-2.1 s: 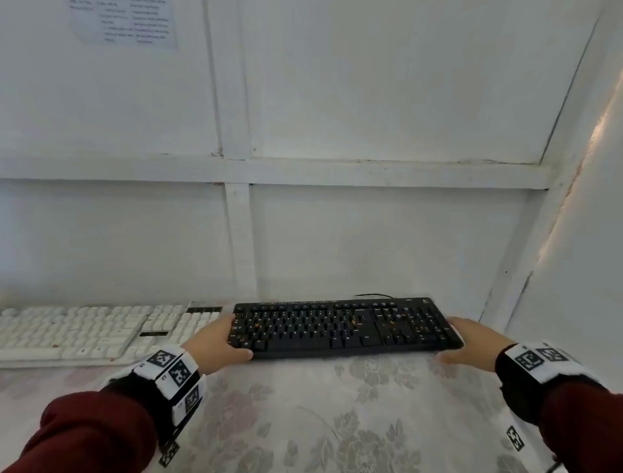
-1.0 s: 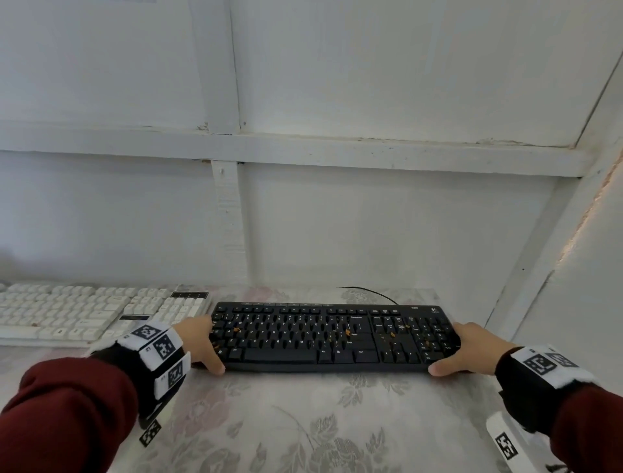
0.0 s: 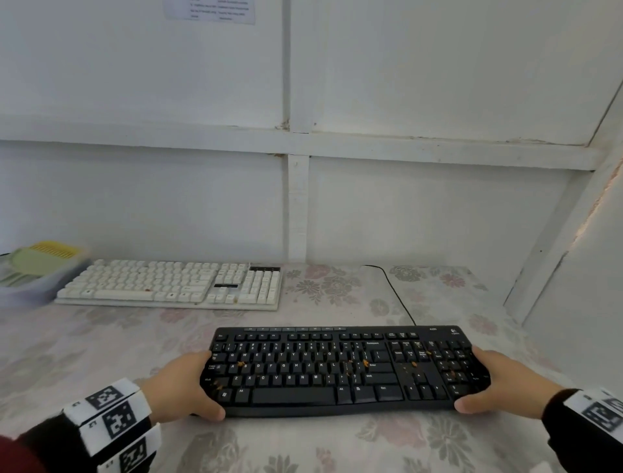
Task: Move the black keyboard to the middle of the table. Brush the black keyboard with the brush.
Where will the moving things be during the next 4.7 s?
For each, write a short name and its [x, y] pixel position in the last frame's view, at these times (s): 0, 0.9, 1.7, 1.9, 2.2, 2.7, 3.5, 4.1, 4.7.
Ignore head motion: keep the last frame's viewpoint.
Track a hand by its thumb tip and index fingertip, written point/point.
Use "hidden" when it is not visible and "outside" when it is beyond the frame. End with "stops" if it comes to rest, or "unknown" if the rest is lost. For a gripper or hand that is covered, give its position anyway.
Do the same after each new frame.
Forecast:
black keyboard: [344, 369] [240, 373] stops
clear plastic tub: [39, 281] [39, 281] [39, 281] [39, 281] [39, 281] [59, 281] [24, 321] outside outside
green hand brush with yellow bristles: [37, 260] [37, 260] [37, 260] [37, 260] [37, 260] [46, 261] outside outside outside
left hand: [222, 418]/[228, 372] [92, 424]/[111, 369] [65, 366]/[76, 323] [21, 334]/[38, 295] outside outside/[8, 262] outside outside outside
right hand: [447, 415]/[461, 351] [330, 418]/[367, 369] [225, 379]/[262, 324] [125, 350]/[173, 302] [31, 303]/[85, 270] [7, 289]/[51, 272] outside outside outside

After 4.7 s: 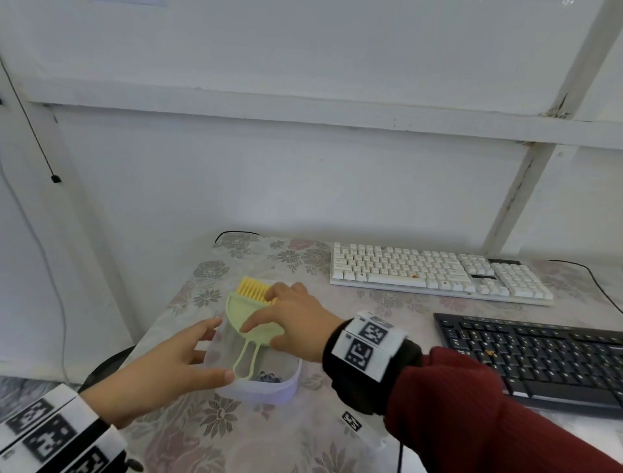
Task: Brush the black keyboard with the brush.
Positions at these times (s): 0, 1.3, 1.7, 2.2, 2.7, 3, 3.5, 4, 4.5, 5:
black keyboard: [569, 363] [569, 363] [590, 371] [570, 369] [560, 365] [552, 353] [549, 345] stops
clear plastic tub: [255, 356] [236, 306] [236, 306] [236, 306] [236, 306] [236, 306] [236, 306] [236, 306] [236, 306] hidden
green hand brush with yellow bristles: [253, 317] outside outside outside outside outside outside outside outside outside
left hand: [245, 383]/[239, 319] [499, 362]/[453, 304] [572, 412]/[505, 345] [532, 424]/[463, 361] [518, 417]/[446, 349] [510, 402]/[439, 328] [504, 388]/[444, 292] [506, 388]/[440, 292] [503, 389]/[449, 290] [504, 390]/[438, 296]
right hand: [268, 335]/[240, 324] outside outside outside outside outside outside outside outside outside

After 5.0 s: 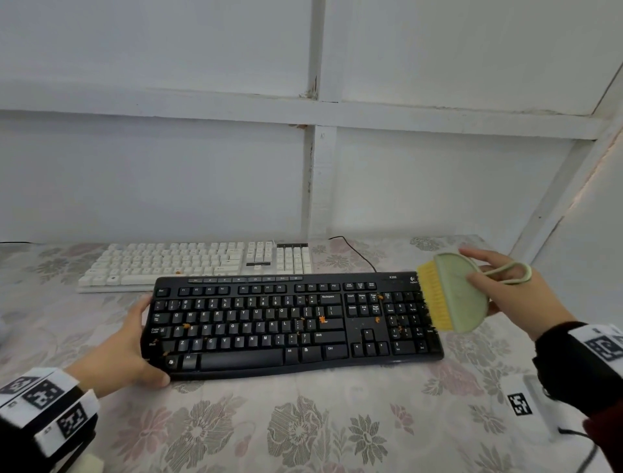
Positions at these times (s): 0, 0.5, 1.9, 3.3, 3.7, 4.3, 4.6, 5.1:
green hand brush with yellow bristles: [457, 293] [481, 340] [445, 319] [444, 318] [448, 293] [440, 339] [425, 289] [437, 302]
right hand: [468, 273]/[455, 250] [489, 312]/[474, 296] [448, 295]/[433, 277] [447, 295]/[432, 277] [458, 270]/[444, 245] [437, 309]/[422, 295] [431, 267]/[416, 245] [444, 277]/[430, 258]

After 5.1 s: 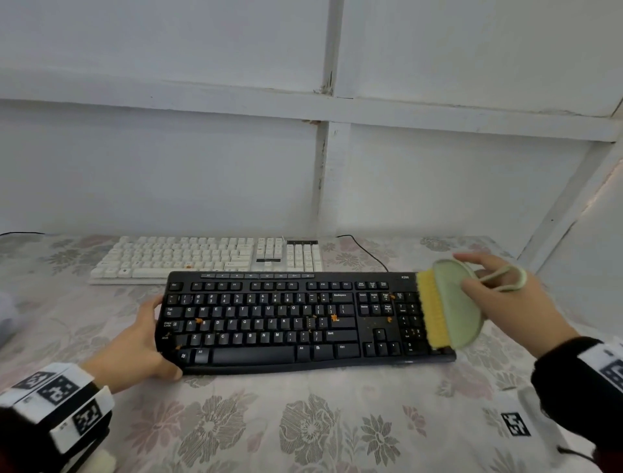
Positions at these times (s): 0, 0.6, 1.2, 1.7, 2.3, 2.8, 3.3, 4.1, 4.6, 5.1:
green hand brush with yellow bristles: [453, 304] [460, 301] [445, 286] [443, 289] [444, 290] [456, 272] [442, 336] [450, 311] [458, 337] [424, 322]
right hand: [461, 279]/[447, 259] [479, 278]/[464, 265] [462, 276]/[445, 259] [461, 277]/[444, 260] [462, 278]/[446, 259] [474, 252]/[463, 229] [445, 310]/[427, 294] [457, 282]/[441, 265] [460, 304]/[444, 290] [429, 296]/[415, 284]

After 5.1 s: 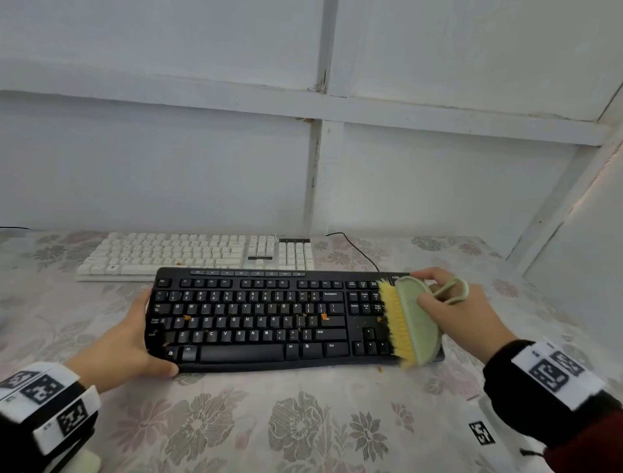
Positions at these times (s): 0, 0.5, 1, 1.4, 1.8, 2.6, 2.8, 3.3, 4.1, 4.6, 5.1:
green hand brush with yellow bristles: [414, 320] [408, 293] [414, 291] [423, 347] [397, 299] [396, 331] [411, 333] [419, 354] [386, 329] [383, 295] [393, 302]
right hand: [419, 294]/[405, 282] [414, 267]/[401, 249] [423, 266]/[411, 248] [420, 309]/[402, 303] [401, 273]/[388, 256] [399, 310]/[386, 296] [415, 301]/[399, 290] [415, 312]/[398, 306] [389, 300]/[378, 293] [387, 265]/[378, 252] [403, 278]/[390, 261]

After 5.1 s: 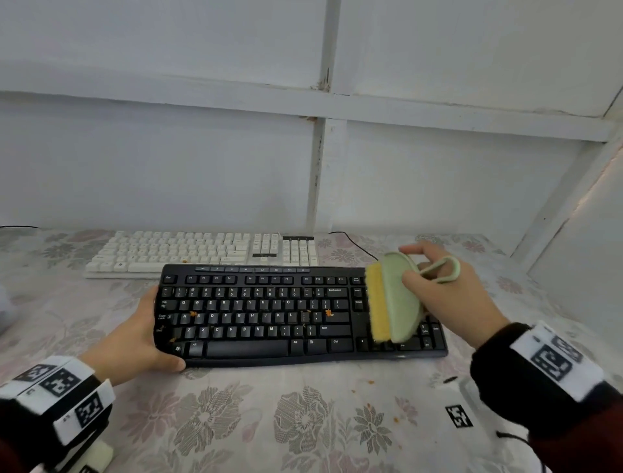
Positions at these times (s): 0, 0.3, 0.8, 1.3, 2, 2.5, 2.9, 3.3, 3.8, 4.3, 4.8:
green hand brush with yellow bristles: [396, 297] [390, 326] [376, 281] [386, 316] [381, 283] [393, 301] [363, 273] [352, 336] [352, 309] [354, 288] [365, 288]
right hand: [406, 274]/[393, 257] [391, 305]/[381, 292] [384, 258]/[370, 238] [391, 285]/[376, 271] [388, 255]/[378, 240] [398, 265]/[387, 255] [369, 246]/[361, 229] [359, 309]/[344, 294] [360, 281]/[349, 267] [363, 260]/[355, 244] [374, 254]/[364, 242]

